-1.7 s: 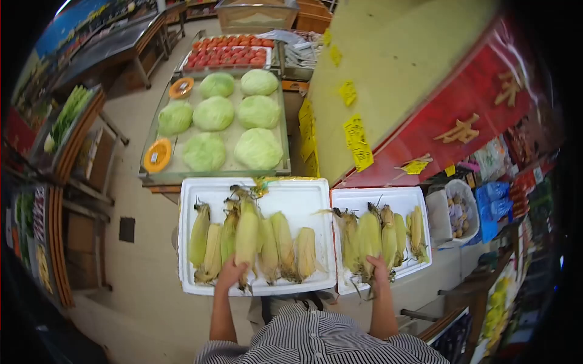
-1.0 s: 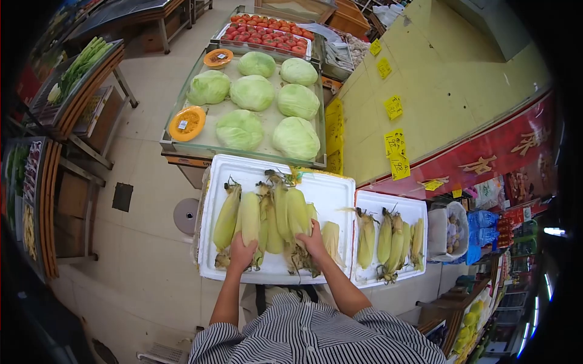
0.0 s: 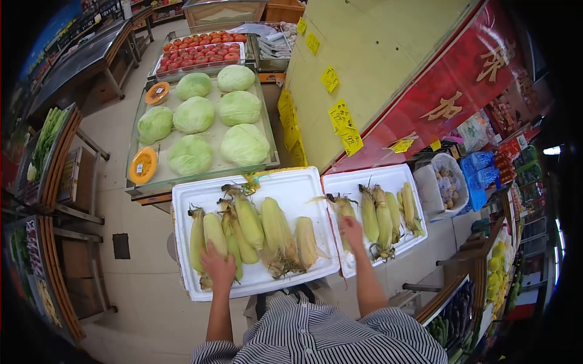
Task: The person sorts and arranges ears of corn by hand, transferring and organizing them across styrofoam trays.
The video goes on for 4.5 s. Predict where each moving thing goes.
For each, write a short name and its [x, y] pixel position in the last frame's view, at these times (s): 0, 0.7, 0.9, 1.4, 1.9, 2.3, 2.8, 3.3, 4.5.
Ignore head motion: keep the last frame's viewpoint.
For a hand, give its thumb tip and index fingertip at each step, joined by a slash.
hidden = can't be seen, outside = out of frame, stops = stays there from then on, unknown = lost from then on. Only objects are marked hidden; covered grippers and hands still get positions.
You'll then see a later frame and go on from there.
yellow-green corn ear with brown silk: [346, 217] [346, 217] [349, 227] [345, 224] [347, 230] [325, 234] [232, 233] stops
short green corn ear: [384, 226] [385, 214] [387, 214] [386, 216] [379, 221] [383, 228] [379, 228] [270, 241] [274, 260]
pale yellow tapered corn ear: [379, 198] [379, 198] [379, 198] [379, 198] [381, 204] [384, 204] [373, 193] [264, 202] [260, 220]
left hand: [230, 256]/[208, 242] [346, 229]/[341, 215] [359, 226]/[350, 208] [359, 228]/[340, 211] [362, 235]/[355, 232] [341, 240]/[332, 232] [250, 249]/[231, 243] [249, 252]/[228, 241] [265, 233]/[245, 217]
right hand: [340, 222]/[342, 219] [375, 225]/[391, 208] [378, 227]/[394, 209] [383, 227]/[391, 213] [377, 230]/[382, 217] [382, 233]/[385, 222] [380, 235]/[376, 216] [267, 250]/[271, 227] [275, 266]/[277, 241]

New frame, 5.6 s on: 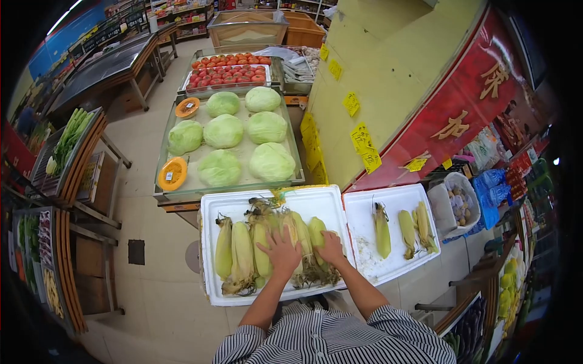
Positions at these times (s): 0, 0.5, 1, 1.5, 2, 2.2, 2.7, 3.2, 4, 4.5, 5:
pale yellow tapered corn ear: [289, 231] [292, 243] stops
green corn ear with dark stringy tip: [383, 233] [383, 233] [383, 231] [388, 231] [412, 248] [409, 254] [414, 226] [403, 229] [391, 240] [308, 255] [254, 235]
green blunt-tipped corn ear: [407, 230] [407, 230] [407, 230] [407, 230] [407, 230] [407, 230] [407, 230] [402, 225] [386, 245] [325, 236] [312, 234]
left hand: [299, 244]/[285, 226] [303, 249]/[289, 230] [334, 261]/[326, 247] [374, 252]/[371, 234] [359, 250]/[352, 230] [361, 250]/[353, 230] [364, 260]/[363, 244] [359, 261]/[358, 248] [381, 259]/[372, 248] [313, 258]/[301, 248] [265, 244]/[245, 236]
right hand: [317, 247]/[324, 232] [382, 240]/[391, 235] [375, 251]/[389, 237] [386, 249]/[395, 233] [408, 262]/[414, 253] [404, 267]/[408, 259] [407, 243]/[417, 231] [401, 247]/[405, 229] [391, 265]/[388, 246] [321, 253]/[318, 243] [307, 248]/[319, 237]

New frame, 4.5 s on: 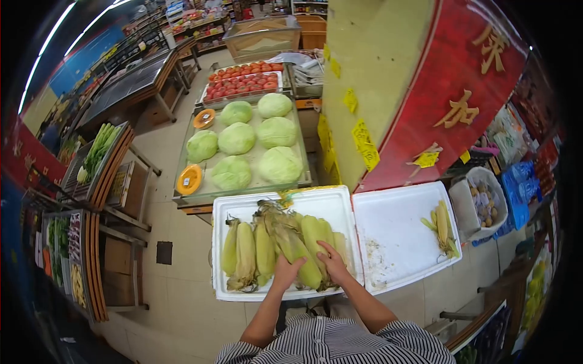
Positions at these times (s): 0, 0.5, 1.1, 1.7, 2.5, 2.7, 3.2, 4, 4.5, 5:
green corn ear with dark stringy tip: [296, 254] [251, 234] [250, 232] [291, 243] [291, 243] [291, 243] [258, 236] [250, 236] [254, 238] [385, 248]
green blunt-tipped corn ear: [326, 238] [316, 235] [317, 243] [317, 244] [317, 244] [317, 244] [317, 244] [317, 237] [402, 235] [427, 247]
left hand: [304, 258]/[295, 248] [264, 243]/[246, 235] [259, 240]/[242, 226] [310, 247]/[293, 230] [371, 275]/[368, 260] [370, 274]/[368, 260] [264, 250]/[243, 237] [261, 254]/[244, 235] [262, 256]/[244, 236] [389, 257]/[377, 235]
right hand: [318, 255]/[317, 244] [308, 249]/[322, 239] [330, 247]/[338, 244] [416, 264]/[428, 257] [422, 234]/[430, 226] [415, 232]/[423, 223] [376, 235]/[381, 231] [313, 250]/[325, 229] [401, 243]/[410, 230] [427, 253]/[434, 244]

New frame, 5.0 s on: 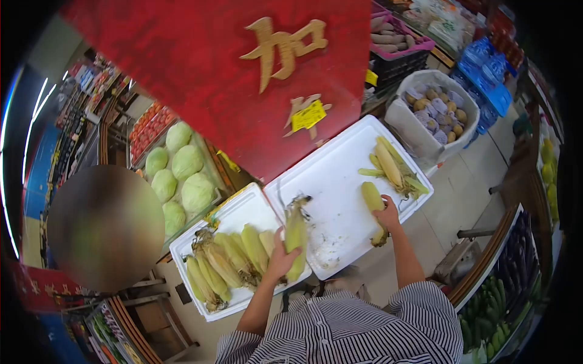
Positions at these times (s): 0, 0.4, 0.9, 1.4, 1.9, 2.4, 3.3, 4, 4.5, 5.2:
yellow-green corn ear with brown silk: hidden hidden hidden [207, 267] [207, 267] [206, 270] [200, 280] [338, 222] [350, 213] [348, 222]
pale yellow tapered corn ear: [219, 261] [219, 261] [219, 261] [219, 261] [221, 266] [224, 262] [328, 234] [361, 198] [362, 202] [363, 206]
green corn ear with dark stringy tip: [295, 241] [318, 227] [313, 233] stops
green blunt-tipped corn ear: [373, 203] [352, 215] [326, 225] stops
left hand: [300, 251]/[283, 230] [326, 234]/[311, 218] [317, 244]/[306, 229] [208, 277]/[194, 273] [211, 284]/[200, 278] [220, 289]/[200, 280] [203, 301]/[199, 285] [338, 237]/[331, 218] [362, 239]/[357, 224] [224, 276]/[208, 274]
right hand: [374, 212]/[382, 196] [355, 226]/[361, 210] [327, 240]/[334, 222] [321, 236]/[331, 222] [219, 274]/[222, 254] [215, 266]/[216, 245] [324, 234]/[321, 226] [362, 218]/[372, 197] [362, 225]/[370, 210] [362, 228]/[374, 215]

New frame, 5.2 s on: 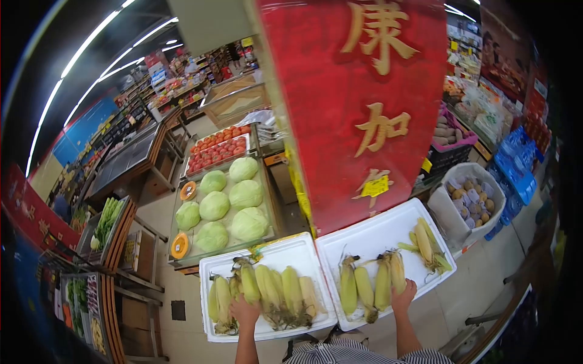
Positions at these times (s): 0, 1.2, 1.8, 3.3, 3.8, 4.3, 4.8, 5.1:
pale green blunt-tipped corn ear: [223, 297] [222, 292] [216, 294] [395, 270] [391, 281] stops
plump green corn ear with frayed husk: [267, 287] [267, 280] [373, 274] [403, 269] [407, 272] stops
left hand: [257, 303]/[242, 296] [229, 307]/[217, 302] [218, 305]/[220, 296] [401, 284]/[385, 272] [328, 288]/[324, 281] [249, 300]/[235, 293] [245, 308]/[238, 300] [243, 310]/[239, 301]
right hand: [393, 289]/[406, 279] [263, 291]/[266, 273] [371, 290]/[373, 276] [402, 284]/[415, 268] [403, 287]/[416, 273] [305, 289]/[311, 278] [246, 309]/[250, 290] [246, 304]/[248, 282]

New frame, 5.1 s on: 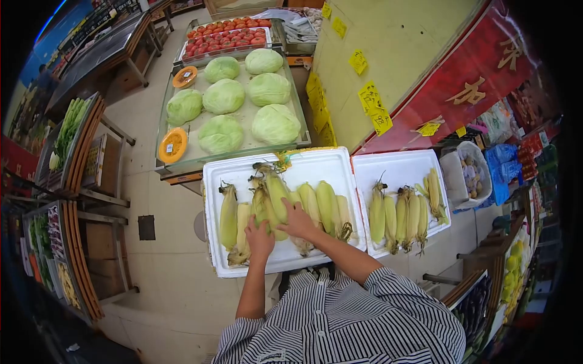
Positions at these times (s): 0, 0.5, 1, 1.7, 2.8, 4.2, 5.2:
large green corn ear with dark silk: [279, 197] [283, 199] [359, 233] [377, 233] [421, 204] [423, 211] [423, 211]
slender green corn ear: [260, 211] [260, 212] [260, 211] [263, 221] [388, 204] stops
left hand: [272, 234]/[267, 222] [269, 232]/[256, 213] [270, 233]/[256, 216] [276, 229]/[255, 214] [397, 209]/[381, 193] [348, 223]/[341, 215] [256, 239]/[236, 225]
right hand: [282, 226]/[285, 198] [290, 224]/[292, 200] [378, 267]/[358, 240] [382, 262]/[380, 234] [422, 222]/[429, 210] [387, 225]/[395, 211] [281, 228]/[285, 208]

